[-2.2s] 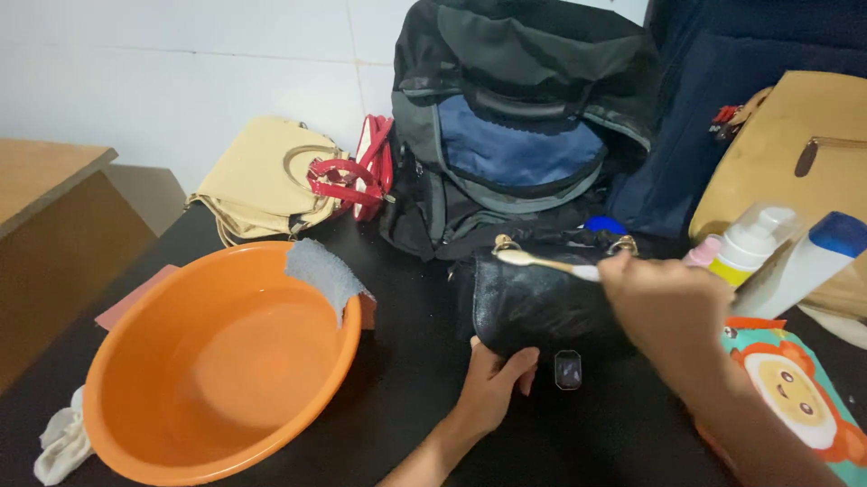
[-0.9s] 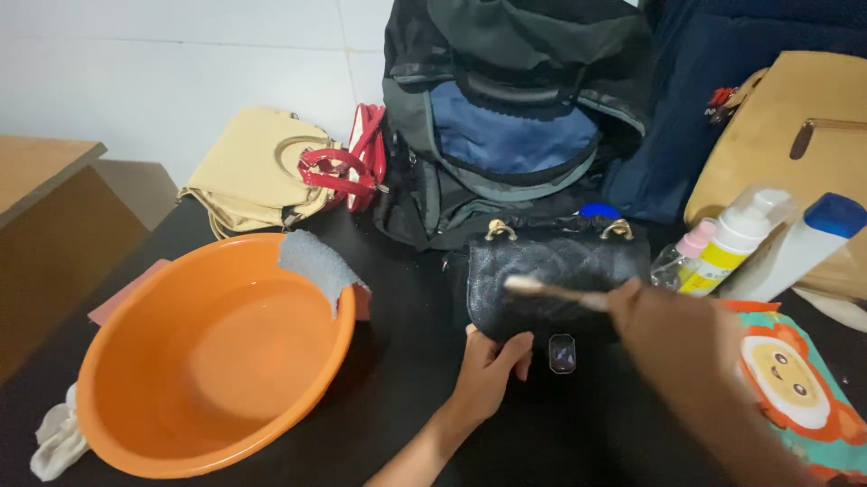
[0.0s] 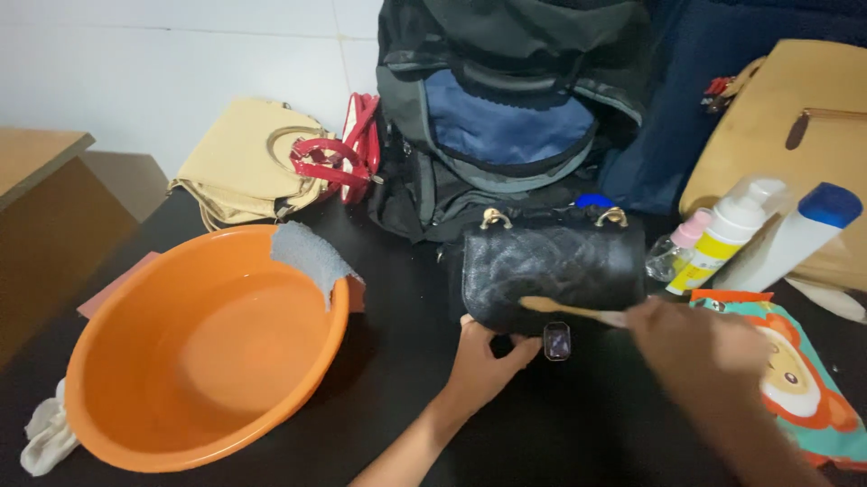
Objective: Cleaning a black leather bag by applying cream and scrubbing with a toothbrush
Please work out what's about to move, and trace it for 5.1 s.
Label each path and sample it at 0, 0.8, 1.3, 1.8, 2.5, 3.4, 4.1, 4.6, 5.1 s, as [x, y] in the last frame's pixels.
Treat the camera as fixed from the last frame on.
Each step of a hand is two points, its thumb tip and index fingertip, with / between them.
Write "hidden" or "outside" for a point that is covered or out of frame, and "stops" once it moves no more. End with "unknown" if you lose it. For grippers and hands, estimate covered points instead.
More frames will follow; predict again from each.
toothbrush: [603, 317] [612, 327] [602, 297] [586, 331] [582, 305] [621, 328] [665, 304] [679, 314] [659, 335]
left hand: [536, 339]/[523, 355] [553, 359]/[526, 364] [551, 361]/[518, 366] [551, 361]/[517, 373] [553, 357]/[515, 359] [557, 360]/[515, 355] [552, 355]/[509, 355] stops
right hand: [664, 323]/[664, 324] [666, 319]/[672, 337] [653, 292]/[662, 307] [653, 344]/[643, 326] [634, 293]/[652, 325] [685, 320]/[690, 337] [721, 322]/[721, 320] [736, 339]/[735, 333] [722, 338]/[725, 346]

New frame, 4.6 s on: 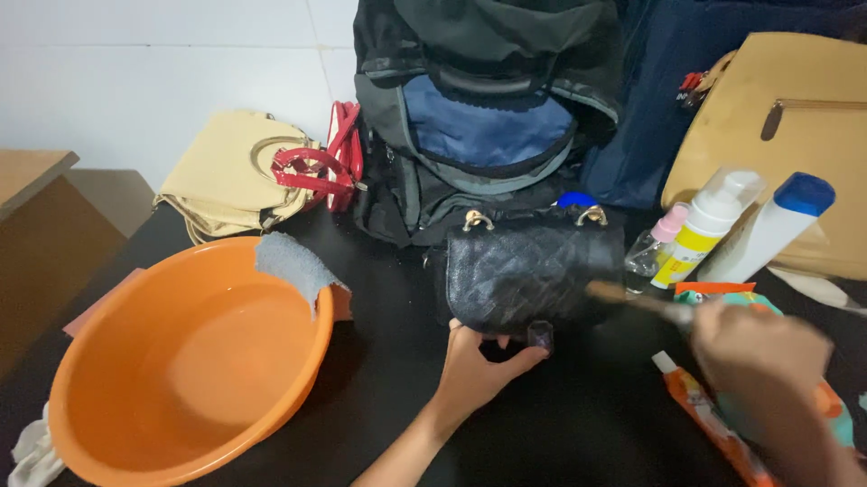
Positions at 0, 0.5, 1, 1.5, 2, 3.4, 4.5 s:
toothbrush: [668, 310] [649, 331] [638, 337] [648, 318] [640, 324] [679, 297] [633, 329]
right hand: [724, 332]/[722, 326] [710, 332]/[713, 339] [695, 347]/[692, 354] [693, 333]/[697, 328] [701, 327]/[705, 346] [726, 315]/[727, 305] [683, 325]/[693, 333]

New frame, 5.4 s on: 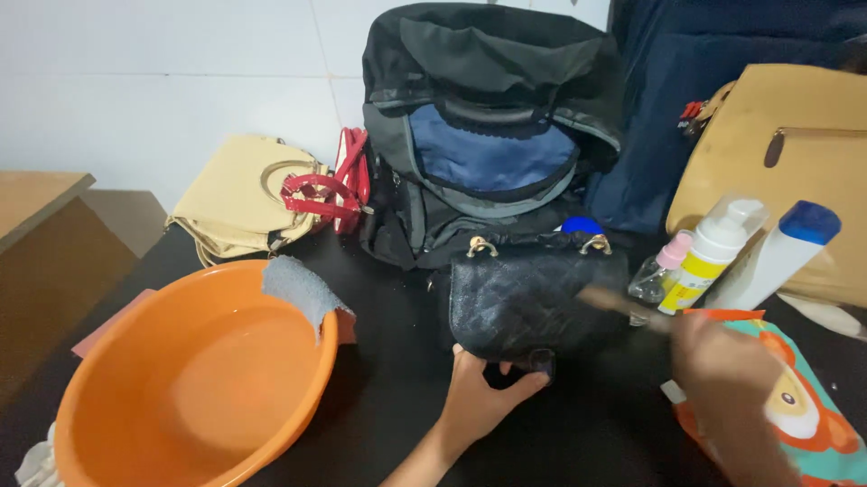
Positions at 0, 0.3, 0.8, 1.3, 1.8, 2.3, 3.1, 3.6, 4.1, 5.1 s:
toothbrush: [650, 318] [662, 303] [618, 333] [671, 295] [632, 294] [598, 324] [580, 330] [549, 323] [531, 310] [628, 333]
right hand: [694, 327]/[701, 344] [706, 318]/[707, 332] [687, 318]/[688, 355] [693, 319]/[708, 319] [672, 295]/[689, 319] [654, 324]/[654, 319] [635, 325]/[634, 322] [603, 294]/[619, 318] [582, 274]/[603, 304] [649, 372]/[635, 336]

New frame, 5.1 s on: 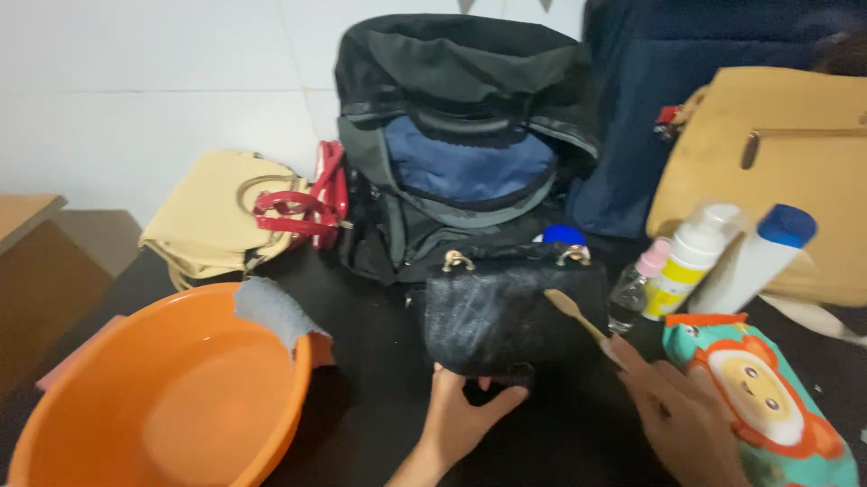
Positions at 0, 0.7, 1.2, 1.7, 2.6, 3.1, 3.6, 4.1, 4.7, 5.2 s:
toothbrush: [603, 342] [612, 341] [625, 341] [616, 328] [615, 331] [609, 324] [621, 341] [606, 335] [621, 340] [615, 338]
left hand: [518, 386]/[476, 395] [517, 389]/[478, 397] [517, 385]/[481, 392] [517, 386]/[498, 375] [513, 381]/[507, 382] [508, 378]/[505, 386] [509, 379]/[508, 387] [511, 381]/[507, 384] [510, 380]/[506, 384] [508, 381]/[499, 390]
right hand: [625, 381]/[609, 345] [631, 377]/[619, 336] [648, 381]/[644, 363] [642, 371]/[642, 345] [639, 374]/[646, 356] [668, 371]/[666, 350] [660, 387]/[655, 370] [633, 381]/[632, 357] [644, 367]/[639, 357] [635, 370]/[635, 363]

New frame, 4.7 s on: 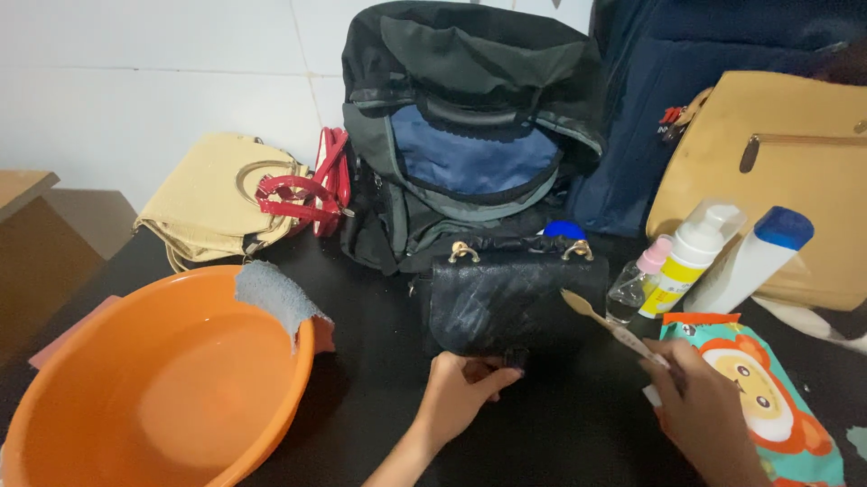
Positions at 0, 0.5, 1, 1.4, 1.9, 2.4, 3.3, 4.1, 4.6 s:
toothbrush: [623, 335] [618, 333] [596, 361] [605, 380] [601, 349] [589, 334] [609, 360] [597, 369] [581, 350]
left hand: [514, 369]/[510, 373] [512, 370]/[502, 379] [515, 377]/[501, 330] [516, 376]/[511, 406] [509, 362]/[521, 379] [511, 360]/[515, 389] [512, 362]/[513, 392] stops
right hand: [645, 363]/[640, 353] [636, 365]/[636, 358] [616, 409]/[609, 391] [624, 422]/[604, 441] [616, 378]/[629, 421] [609, 363]/[632, 416] [629, 392]/[659, 398] [629, 409]/[616, 401] [626, 412]/[597, 379]

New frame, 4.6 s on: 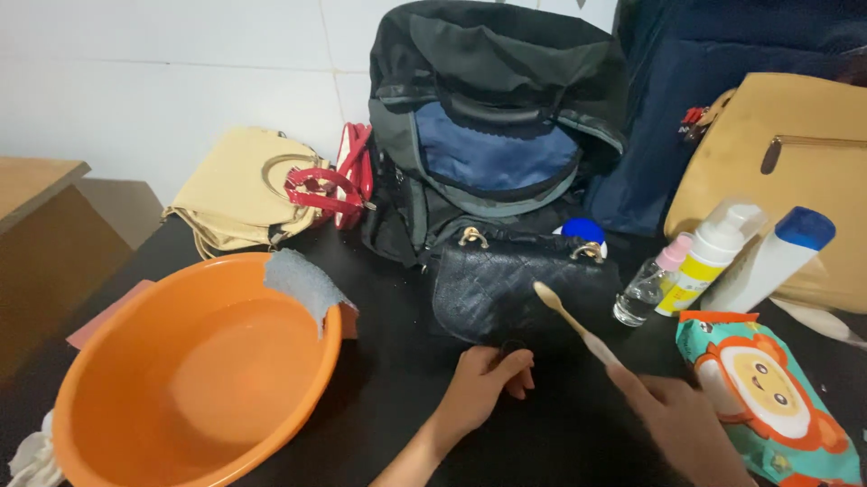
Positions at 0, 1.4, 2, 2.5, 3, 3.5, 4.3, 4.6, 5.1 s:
toothbrush: [595, 345] [607, 365] [600, 383] [594, 388] [574, 362] [550, 331] [559, 366] [525, 327] [518, 321]
right hand: [639, 407]/[610, 374] [634, 405]/[632, 424] [618, 410]/[632, 459] [611, 413]/[618, 459] [589, 389]/[599, 423] [570, 363]/[580, 409] [577, 390]/[588, 436] [549, 356]/[566, 401] [541, 347]/[562, 401]

